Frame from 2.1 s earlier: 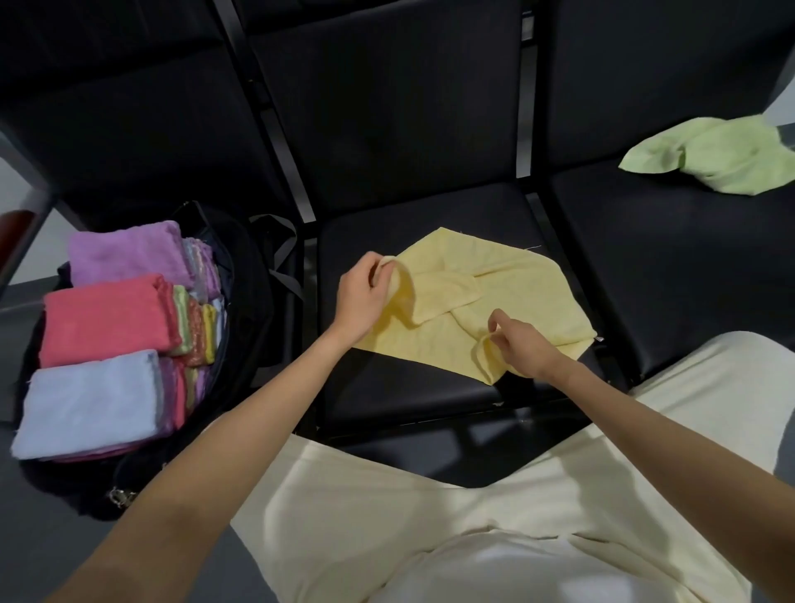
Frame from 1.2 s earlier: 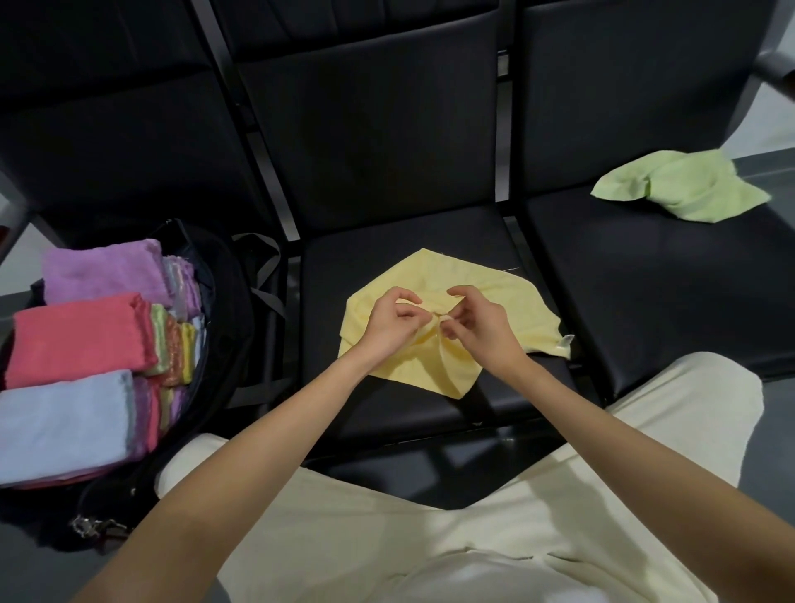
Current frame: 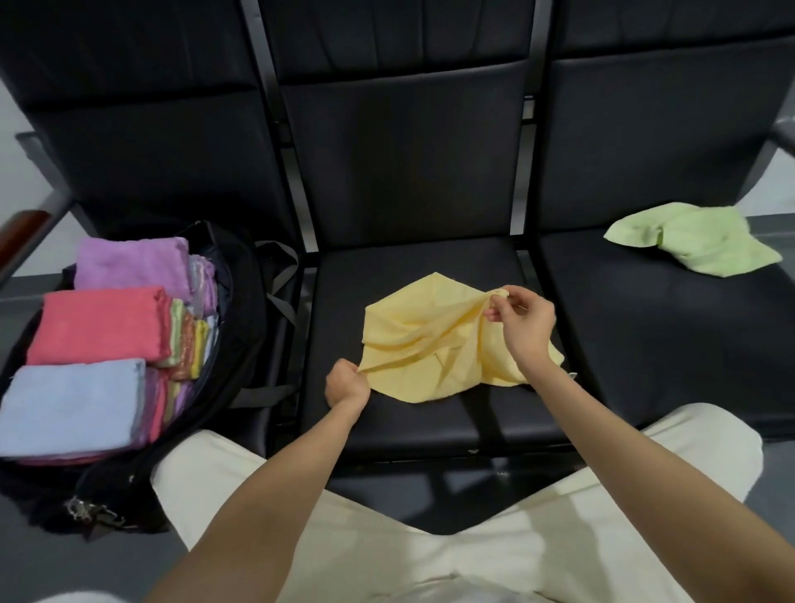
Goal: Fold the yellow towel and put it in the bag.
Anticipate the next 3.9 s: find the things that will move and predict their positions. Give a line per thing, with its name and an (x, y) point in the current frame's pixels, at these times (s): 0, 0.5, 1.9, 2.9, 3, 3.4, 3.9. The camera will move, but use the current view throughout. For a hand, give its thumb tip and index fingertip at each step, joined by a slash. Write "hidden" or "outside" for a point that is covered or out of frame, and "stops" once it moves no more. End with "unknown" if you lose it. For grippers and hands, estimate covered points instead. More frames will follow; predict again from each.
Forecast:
yellow towel: (445, 338) (464, 295) (428, 198) (412, 331) (409, 328) (410, 321) (411, 319)
left hand: (358, 371)/(360, 373) (316, 248)/(317, 244) (283, 150)/(299, 150) (397, 407)/(398, 385) (438, 409)/(435, 383) (474, 377)/(476, 373) (457, 374)/(448, 376)
right hand: (500, 296)/(496, 293) (564, 230)/(557, 225) (556, 159)/(552, 154) (496, 385)/(499, 383) (494, 386)/(500, 381) (510, 347)/(511, 349) (487, 280)/(497, 281)

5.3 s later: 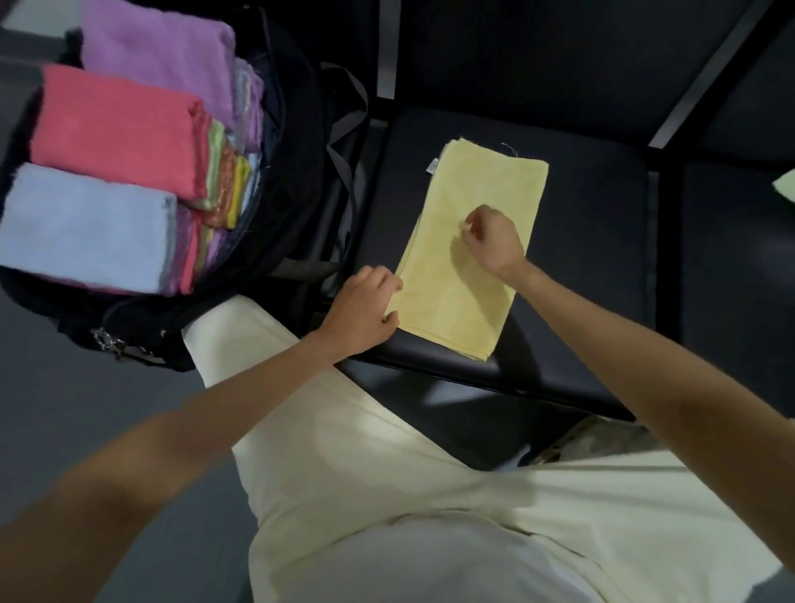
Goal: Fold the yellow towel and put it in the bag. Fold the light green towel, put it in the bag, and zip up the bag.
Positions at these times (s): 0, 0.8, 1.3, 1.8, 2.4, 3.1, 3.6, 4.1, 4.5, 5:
yellow towel: (457, 255) (466, 279) (458, 279) (458, 281) (461, 312) (448, 296) (384, 186) (151, 4) (173, 42) (144, 33)
left hand: (391, 311)/(397, 288) (403, 355)/(397, 353) (418, 292)/(406, 277) (411, 342)/(416, 320) (414, 308)/(418, 304) (424, 296)/(386, 284) (343, 174)/(320, 163) outside (107, 24)/(71, 2) outside
right hand: (467, 229)/(469, 224) (499, 371)/(507, 374) (517, 307)/(516, 310) (498, 364)/(492, 319) (525, 323)/(525, 330) (497, 307)/(511, 315) (442, 194)/(454, 187) (192, 7)/outside (197, 45)/(214, 14) (379, 68)/outside

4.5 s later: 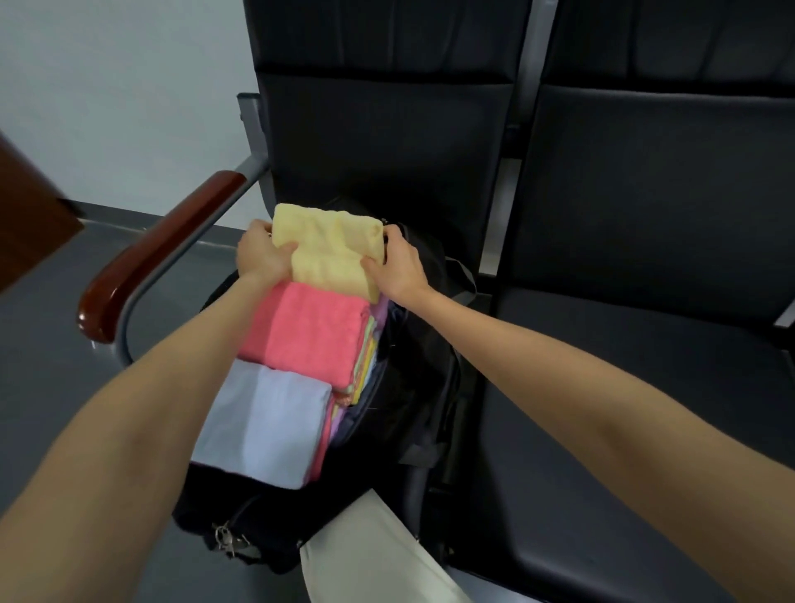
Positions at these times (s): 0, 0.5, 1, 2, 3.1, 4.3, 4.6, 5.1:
light green towel: outside outside outside outside outside (708, 478) (649, 483) (639, 480)
left hand: (293, 244)/(270, 230) (430, 236)/(415, 185) outside outside outside (555, 335)/(565, 336) (510, 383)/(514, 382) (498, 387)/(500, 385)
right hand: (365, 261)/(379, 238) (525, 281)/(553, 225) outside outside outside (752, 486)/(746, 502) (721, 507)/(717, 482) (719, 534)/(701, 522)

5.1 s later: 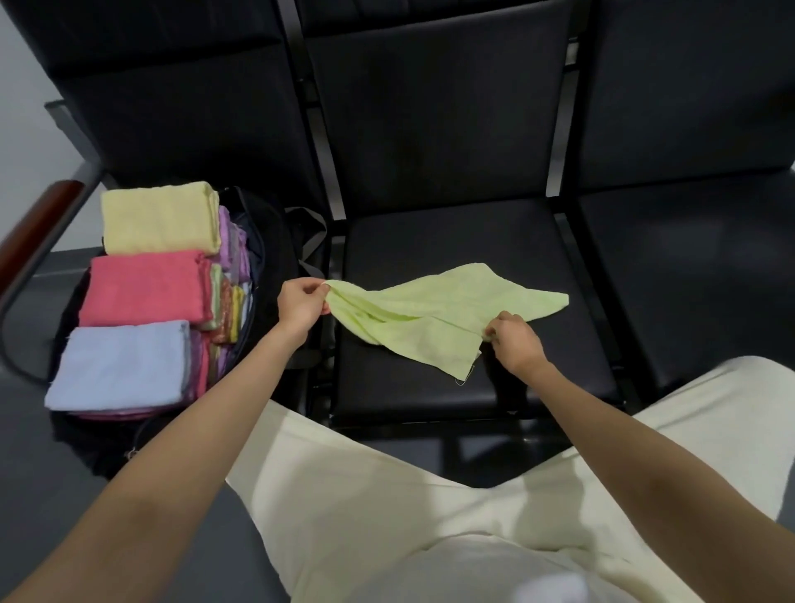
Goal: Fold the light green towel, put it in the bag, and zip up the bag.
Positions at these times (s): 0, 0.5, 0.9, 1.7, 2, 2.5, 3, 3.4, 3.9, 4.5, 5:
light green towel: (435, 317) (437, 317) (435, 318) (438, 315) (425, 312) (411, 201) (427, 222) (453, 156) (448, 259) (441, 301) (437, 292)
left hand: (323, 285)/(328, 284) (328, 297)/(334, 296) (328, 301)/(334, 300) (318, 308)/(321, 304) (298, 306)/(301, 303) (246, 116)/(246, 122) (261, 90)/(265, 91) (309, 70)/(325, 73) (346, 279)/(357, 283) (373, 366)/(377, 365) (510, 342)/(500, 339)
right hand: (500, 337)/(493, 335) (489, 342)/(486, 327) (493, 304)/(494, 309) (469, 365)/(467, 364) (490, 285)/(492, 289) (559, 112)/(563, 98) (566, 102)/(560, 98) (605, 69)/(593, 63) (545, 275)/(540, 269) (519, 349)/(526, 342) (523, 339)/(523, 330)

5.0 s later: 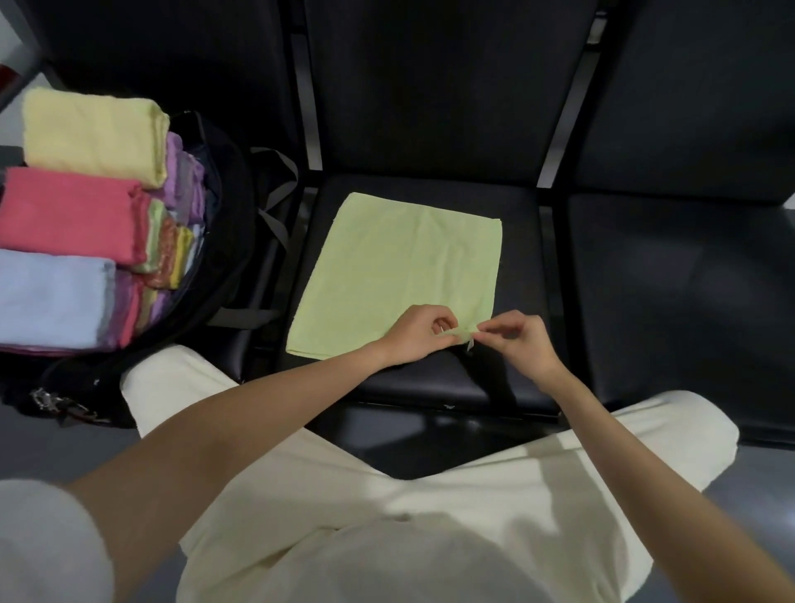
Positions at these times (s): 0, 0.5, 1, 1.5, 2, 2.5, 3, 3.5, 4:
light green towel: (397, 274) (401, 265) (405, 268) (365, 277) (351, 282) (358, 279) (372, 307) (377, 296) (377, 294)
left hand: (461, 339)/(453, 333) (439, 320)/(429, 325) (436, 327)/(420, 320) (324, 332)/(317, 340) (299, 351)/(285, 352) (312, 364)/(324, 340) (332, 367)/(331, 364) (342, 309)/(331, 311) (344, 349)/(349, 320)
right hand: (474, 338)/(476, 329) (499, 251)/(505, 261) (497, 224)/(501, 226) (392, 186)/(390, 191) (359, 237)/(358, 237) (388, 379)/(379, 362) (414, 363)/(416, 368) (418, 309)/(425, 314) (414, 359)/(410, 314)

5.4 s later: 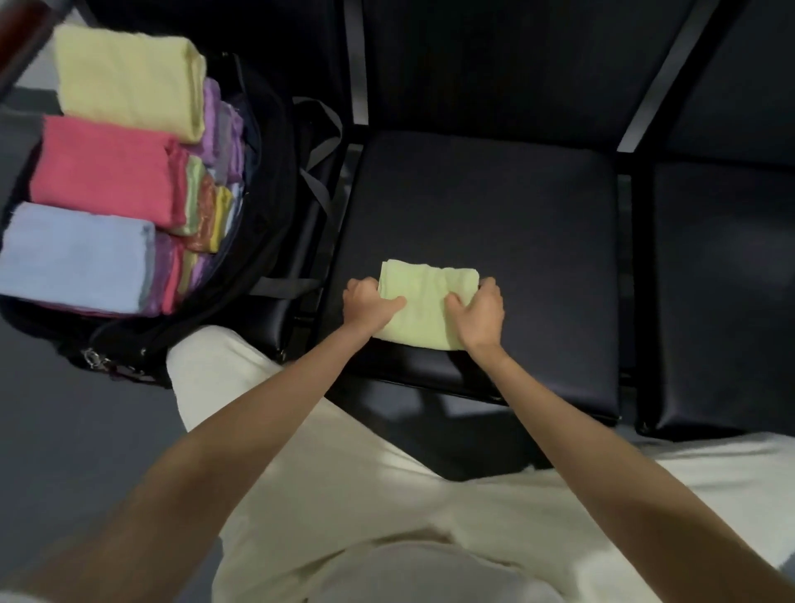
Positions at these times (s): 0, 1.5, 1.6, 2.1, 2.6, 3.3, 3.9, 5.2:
light green towel: (425, 305) (186, 128) (189, 128) (190, 134) (237, 149) (231, 138) (249, 132) (249, 132)
black duffel bag: (255, 230) (255, 230) (255, 230) (236, 261) (252, 268) (199, 251) (189, 236) (211, 214)
left hand: (402, 299)/(383, 297) (32, 52)/(26, 45) (46, 56)/(41, 50) (18, 107)/(26, 102) (88, 132)/(82, 132) (1, 75)/(21, 85) outside (54, 129)/(31, 146)
right hand: (450, 297)/(469, 295) (92, 22)/(135, 16) (96, 27)/(137, 20) (57, 154)/(45, 54) (130, 178)/(108, 81) (112, 164)/(83, 78) outside (112, 197)/(129, 175)

